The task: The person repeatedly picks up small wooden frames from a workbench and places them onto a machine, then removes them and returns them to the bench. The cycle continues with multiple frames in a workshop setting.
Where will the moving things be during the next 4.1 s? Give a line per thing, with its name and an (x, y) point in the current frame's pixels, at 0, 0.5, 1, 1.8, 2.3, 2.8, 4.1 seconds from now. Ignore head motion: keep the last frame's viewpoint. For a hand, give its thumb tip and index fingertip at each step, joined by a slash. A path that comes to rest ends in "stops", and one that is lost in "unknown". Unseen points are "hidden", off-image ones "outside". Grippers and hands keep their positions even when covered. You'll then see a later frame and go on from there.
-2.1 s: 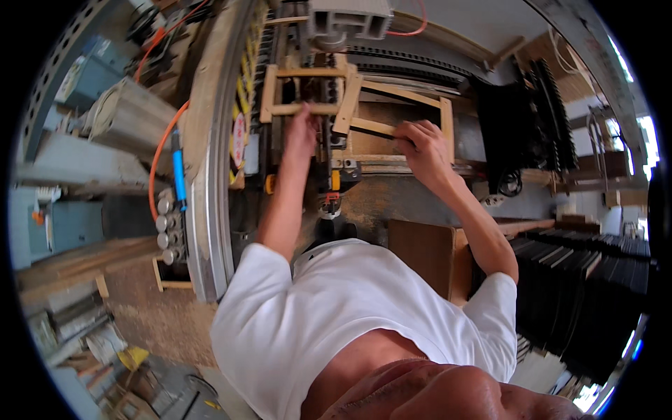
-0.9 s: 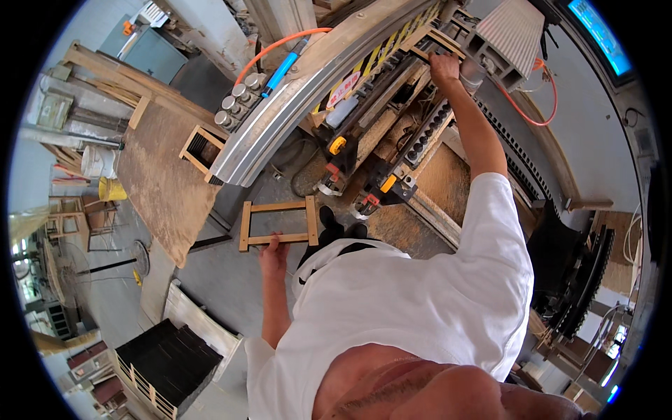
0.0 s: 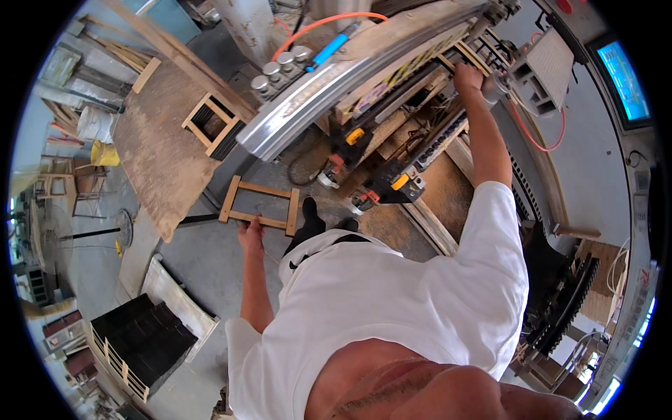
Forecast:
small wooden frame: (260, 206) (198, 157) (207, 125) (225, 109) (210, 118) stops
small wooden frame: (465, 60) (474, 62) (474, 62) (474, 62) (474, 62) (474, 62) (345, 169)
small wooden frame: hidden hidden hidden hidden hidden (570, 407) (432, 90)
left hand: (256, 217)/(255, 214) (207, 165)/(210, 165) (220, 138)/(216, 138) (241, 121)/(235, 106) (324, 165)/(328, 156) (415, 96)/(415, 94) (308, 188)/(314, 183)
right hand: (460, 72)/(459, 73) (407, 147)/(405, 138) (378, 235)/(379, 229) (448, 250)/(458, 243) unknown

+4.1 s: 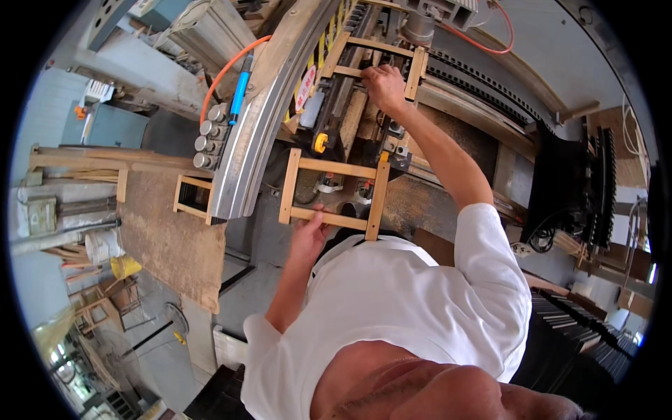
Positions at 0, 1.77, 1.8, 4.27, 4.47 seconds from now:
small wooden frame: (334, 194) (265, 271) (259, 271) (197, 197) (197, 197)
small wooden frame: (375, 63) (403, 18) (402, 18) (386, 15) (386, 15)
left hand: (319, 214)/(321, 206) (271, 260)/(273, 258) (265, 261)/(267, 259) (368, 110)/(367, 103) (379, 55)/(375, 53)
right hand: (367, 81)/(365, 75) (402, 25)/(400, 22) (401, 25)/(399, 21) unknown

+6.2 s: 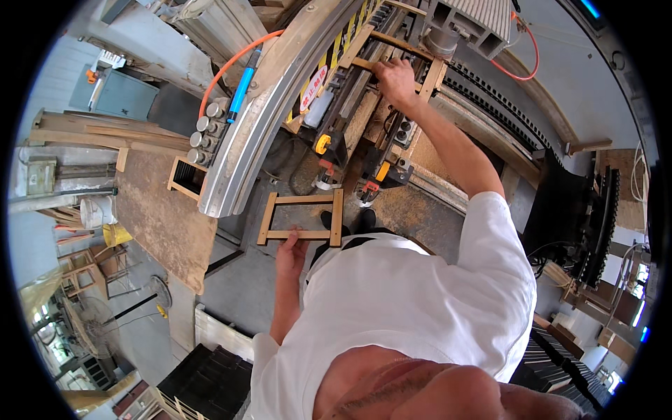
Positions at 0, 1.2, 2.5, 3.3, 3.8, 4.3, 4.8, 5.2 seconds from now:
small wooden frame: (301, 217) (288, 237) (182, 192) (196, 177) stops
small wooden frame: (394, 59) (405, 24) hidden (412, 17) (412, 17) (412, 17) (406, 26) (387, 92)
small wooden frame: hidden hidden hidden hidden hidden hidden (531, 236) (461, 122)
left hand: (295, 233)/(295, 226) (291, 244)/(286, 241) (210, 182)/(202, 187) (233, 162)/(221, 153) (337, 181)/(338, 171) (389, 83)/(387, 79) (395, 26)/(395, 31) (378, 109)/(382, 105)
right hand: (385, 76)/(378, 70) (399, 32)/(393, 26) (396, 203)/(397, 196) (464, 218)/(471, 210) unknown

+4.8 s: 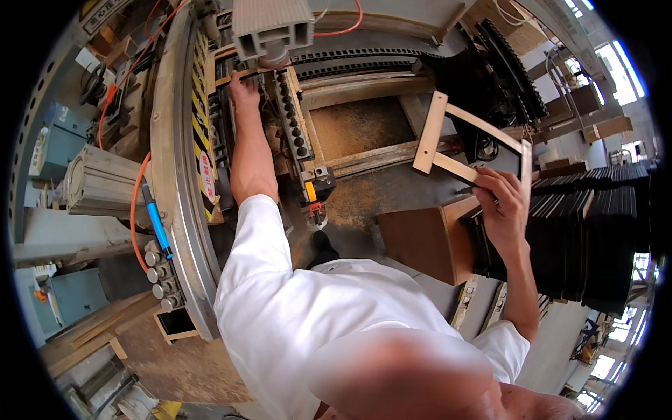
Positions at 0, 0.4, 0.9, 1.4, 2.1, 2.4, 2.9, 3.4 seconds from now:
small wooden frame: (239, 65) (266, 141) (287, 277) (287, 306) (300, 315) (322, 323) (278, 373) (191, 336)
small wooden frame: (475, 149) (344, 109) (246, 102) (233, 66) (235, 61) (259, 37) (264, 45) hidden
left hand: (231, 72)/(235, 75) (271, 154)/(272, 147) (293, 288)/(287, 278) (295, 315)/(291, 309) (307, 314)/(304, 313) (307, 294)/(305, 295) (275, 342)/(271, 338) (192, 325)/(195, 322)
right hand: (481, 187)/(482, 181) (353, 137)/(350, 130) (258, 116)/(249, 115) (245, 77)/(238, 76) (245, 76)/(242, 77) (265, 44)/(267, 41) (254, 62)/(248, 56) (345, 200)/(341, 194)

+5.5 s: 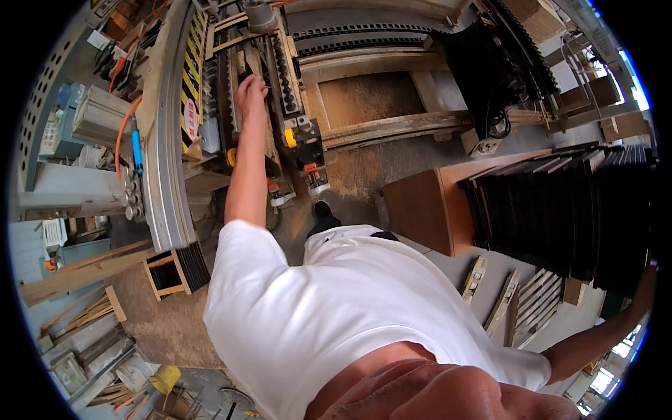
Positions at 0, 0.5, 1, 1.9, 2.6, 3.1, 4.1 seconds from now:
small wooden frame: (233, 31) (225, 45) (261, 191) (276, 277) (286, 300) (224, 338) (177, 334)
small wooden frame: hidden (426, 78) (250, 85) (227, 46) (244, 36) (239, 46) hidden
left hand: (258, 77)/(255, 75) (232, 48)/(238, 51) (274, 211)/(271, 199) (289, 285)/(286, 282) (297, 289)/(295, 287) (236, 332)/(235, 327) (190, 301)/(186, 305)

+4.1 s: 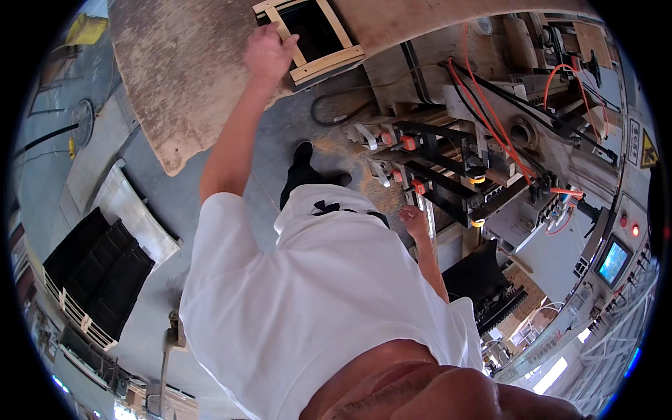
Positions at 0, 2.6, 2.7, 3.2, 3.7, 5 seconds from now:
small wooden frame: (309, 34) (365, 38) stops
small wooden frame: hidden (522, 149) (504, 162) (441, 187) (431, 198) (307, 96)
small wooden frame: hidden (535, 253) (534, 209) (530, 141) (541, 130) (558, 170)
left hand: (295, 33)/(282, 25) (520, 149)/(518, 147) (497, 166)/(497, 162) (428, 199)/(429, 189) (417, 215)/(418, 204) (294, 117)/(288, 105)
right hand: (402, 213)/(402, 209) (519, 265)/(525, 264) (522, 219)/(526, 217) (518, 149)/(519, 143) (531, 138)/(533, 131) (548, 162)/(552, 157)

